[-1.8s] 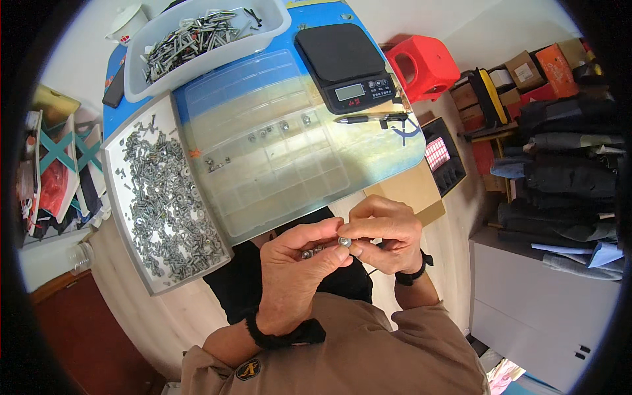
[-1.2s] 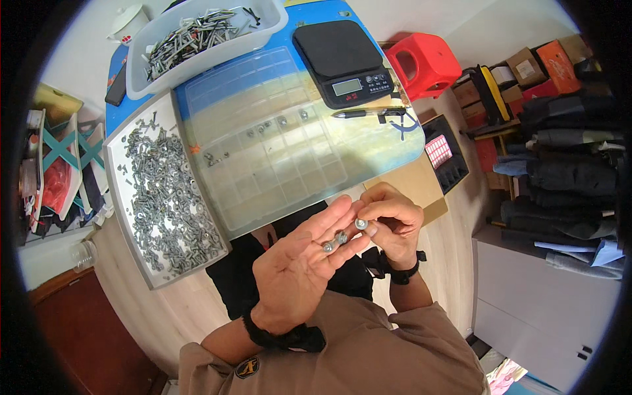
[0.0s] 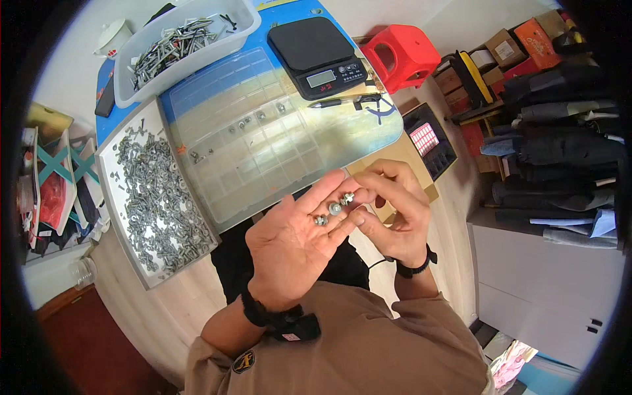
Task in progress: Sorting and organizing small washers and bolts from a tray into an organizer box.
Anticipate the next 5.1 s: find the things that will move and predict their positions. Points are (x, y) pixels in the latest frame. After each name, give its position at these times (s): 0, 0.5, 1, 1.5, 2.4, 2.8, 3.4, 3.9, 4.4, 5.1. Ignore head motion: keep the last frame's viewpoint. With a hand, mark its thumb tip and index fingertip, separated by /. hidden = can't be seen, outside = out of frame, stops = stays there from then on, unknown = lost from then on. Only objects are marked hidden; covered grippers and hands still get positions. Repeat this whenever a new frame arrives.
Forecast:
short silver bolt with washer and nut: (348, 198) (347, 205) hidden hidden (345, 225) (343, 225) hidden hidden hidden (369, 226)
short silver bolt with washer and nut: (335, 208) (335, 209) (341, 221) (339, 227) (335, 238) (334, 237) (337, 233) (337, 230) hidden hidden
short silver bolt with washer and nut: (321, 220) (320, 226) (320, 232) (346, 227) hidden hidden hidden hidden hidden hidden
left hand: (275, 188)/(343, 175) (266, 189)/(345, 181) (280, 196)/(352, 197) (332, 232)/(348, 192) (332, 228)/(361, 201) (330, 227)/(358, 206) (331, 223)/(351, 207) (327, 219)/(343, 201) (335, 223)/(348, 212) (319, 215)/(343, 205)
right hand: (354, 210)/(352, 182) (342, 226)/(335, 215) (325, 232)/(326, 214) (363, 224)/(352, 217) (348, 217)/(353, 215) (349, 215)/(350, 217) (336, 222)/(342, 219) (366, 193)/(358, 193) (351, 235)/(356, 226) (375, 227)/(365, 219)

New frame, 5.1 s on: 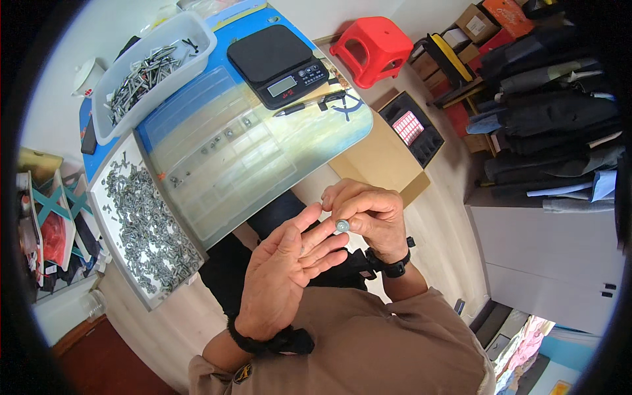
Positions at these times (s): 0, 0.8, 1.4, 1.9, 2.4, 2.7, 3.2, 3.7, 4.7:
short silver bolt with washer and nut: (343, 226) (327, 226) hidden hidden (262, 120) (259, 116) (256, 124) stops
short silver bolt with washer and nut: hidden (294, 254) (267, 225) (245, 199) (233, 171) (231, 164) (214, 144) (230, 128) (238, 128)
left hand: (289, 222)/(317, 208) (290, 233)/(318, 214) (288, 233)/(308, 217) (232, 199)/(253, 186) (221, 175)/(237, 158) (219, 171)/(238, 151) (212, 149)/(223, 129) (224, 133)/(228, 127) (214, 172)/(207, 144)
right hand: (348, 226)/(338, 220) (332, 228)/(326, 220) (304, 239)/(300, 225) (275, 110)/(269, 130) (264, 125)/(257, 115) (265, 120)/(254, 109) (297, 155)/(288, 146) (325, 166)/(318, 155) (323, 168)/(313, 158)

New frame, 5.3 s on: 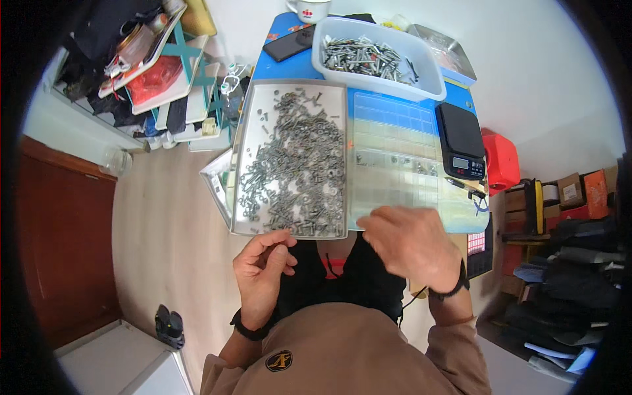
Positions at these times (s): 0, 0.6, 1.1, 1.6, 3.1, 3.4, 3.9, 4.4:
small silver bolt: hidden hidden hidden hidden hidden (330, 246) (320, 244) (296, 245)
left hand: (282, 245)/(286, 233) (290, 245)/(299, 236) (296, 253)/(305, 247) (287, 253)/(294, 246) (316, 248)/(323, 243) (324, 248)/(331, 243) (311, 246)/(318, 240) (285, 245)/(289, 242)
right hand: (380, 241)/(372, 230) (339, 177)/(330, 168) (282, 175)/(270, 169) (279, 176)/(268, 175) (328, 251)/(323, 248) (336, 251)/(333, 247) (340, 223)/(332, 212) (336, 182)/(327, 176)

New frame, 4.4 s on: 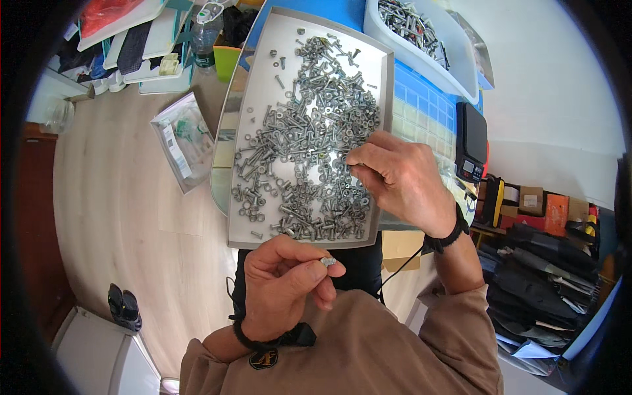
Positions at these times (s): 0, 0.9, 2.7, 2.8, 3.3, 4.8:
small silver bolt: (328, 261) (328, 256) (321, 249) (321, 247) (343, 244) (363, 244)
left hand: (312, 261)/(317, 256) (314, 259)/(317, 250) (307, 252)/(314, 245) (306, 251)/(313, 242) (330, 246)/(334, 239) (356, 250)/(358, 238)
right hand: (363, 170)/(357, 163) (365, 168)/(353, 158) (356, 196)/(353, 187) (353, 194)/(352, 186) (367, 234)/(374, 228) (371, 252)/(369, 237)

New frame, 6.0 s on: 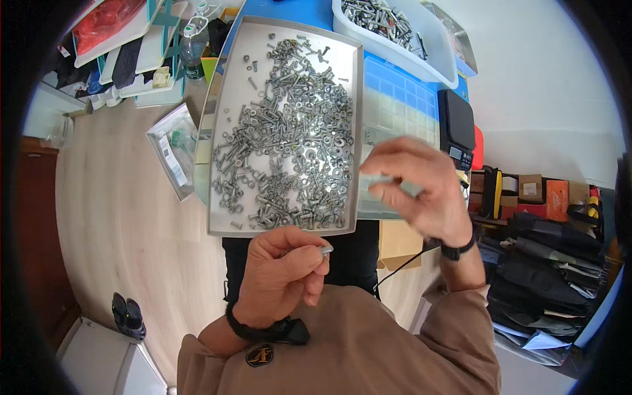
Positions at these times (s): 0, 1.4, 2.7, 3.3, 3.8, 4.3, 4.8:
small silver bolt: (326, 250) (337, 240) (407, 236) (411, 248) (411, 255) (416, 253) (418, 253)
small silver washer: (323, 251) (334, 240) hidden hidden hidden hidden hidden
small silver hex nut: hidden (374, 213) (411, 234) (413, 248) (411, 254) (419, 254) (421, 253)
left hand: (310, 248)/(321, 245) (320, 238)/(327, 234) (388, 242)/(390, 234) (395, 256)/(400, 246) (394, 262)/(402, 252) (398, 262)/(401, 253) (401, 258)/(402, 255)
right hand: (370, 196)/(368, 172) (372, 217)/(378, 208) (392, 244)/(399, 227) (411, 254)/(399, 247) (406, 269)/(393, 256) (414, 256)/(406, 250) (419, 255)/(408, 253)

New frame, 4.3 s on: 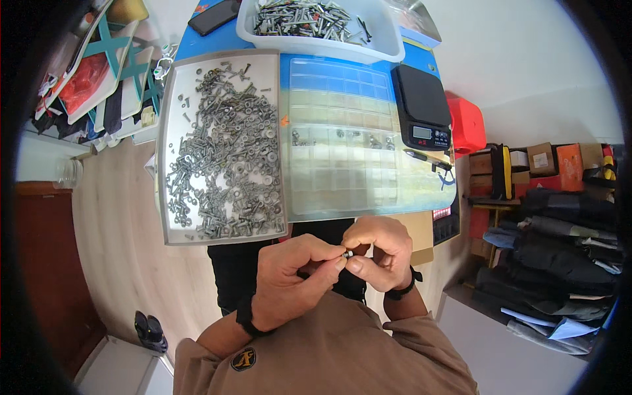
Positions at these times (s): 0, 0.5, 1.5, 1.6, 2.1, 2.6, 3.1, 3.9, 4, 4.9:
small silver bolt: (347, 254) (356, 253) (378, 248) (380, 248) (386, 239) (404, 201) (395, 140) (393, 140) (393, 140) hidden
small silver hex nut: (351, 254) (359, 253) (382, 247) (384, 247) (390, 238) (394, 186) (396, 140) (394, 140) (394, 140) hidden
left hand: (339, 264)/(342, 254) (345, 259)/(347, 256) (364, 259)/(366, 249) (365, 259)/(367, 249) (371, 249)/(372, 238) (376, 223)/(378, 221) (360, 229)/(368, 225) (289, 245)/(299, 241) (279, 247)/(288, 242) (244, 244)/(255, 236)
right hand: (352, 256)/(353, 250) (363, 255)/(359, 253) (374, 251)/(374, 245) (378, 251)/(376, 246) (381, 244)/(386, 233) (398, 210)/(402, 203) (396, 148)/(395, 139) (358, 235)/(352, 227) (351, 245)/(341, 234) (323, 142)/(312, 134)

